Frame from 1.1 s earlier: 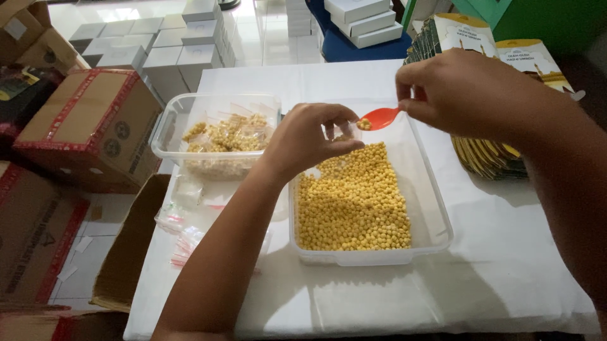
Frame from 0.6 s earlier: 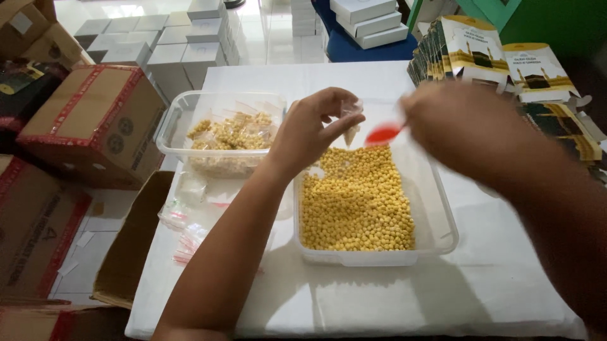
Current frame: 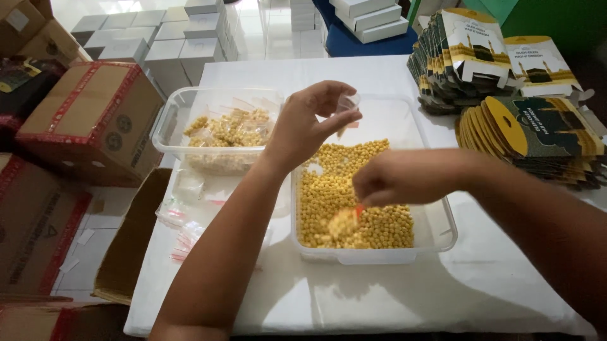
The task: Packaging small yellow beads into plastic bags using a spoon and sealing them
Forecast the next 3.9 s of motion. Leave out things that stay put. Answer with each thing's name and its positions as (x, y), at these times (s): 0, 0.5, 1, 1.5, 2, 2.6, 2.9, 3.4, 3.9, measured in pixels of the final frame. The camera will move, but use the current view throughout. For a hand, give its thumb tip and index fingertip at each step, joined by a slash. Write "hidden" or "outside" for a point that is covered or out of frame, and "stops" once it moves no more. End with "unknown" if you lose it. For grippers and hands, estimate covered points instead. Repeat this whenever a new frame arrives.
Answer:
red plastic spoon: (354, 215) (402, 120) (392, 117) (392, 116) (370, 193) (356, 216) stops
small clear zip bag: (346, 112) (346, 128) (346, 130) (348, 129) (350, 127) (350, 120) (352, 112) (354, 114) (353, 120)
left hand: (362, 115)/(355, 94) (362, 142)/(358, 121) (364, 147)/(359, 123) (364, 146)/(360, 122) (359, 131)/(356, 114) (358, 103)/(346, 99) (342, 95)/(341, 94) (346, 97)/(344, 101) (349, 106)/(347, 109)
right hand: (365, 202)/(370, 211) (423, 118)/(428, 118) (411, 112)/(419, 118) (410, 111)/(418, 119) (387, 180)/(389, 184) (350, 121)/(351, 115) (359, 103)/(361, 96) (363, 98)/(364, 101) (352, 108)/(353, 110)

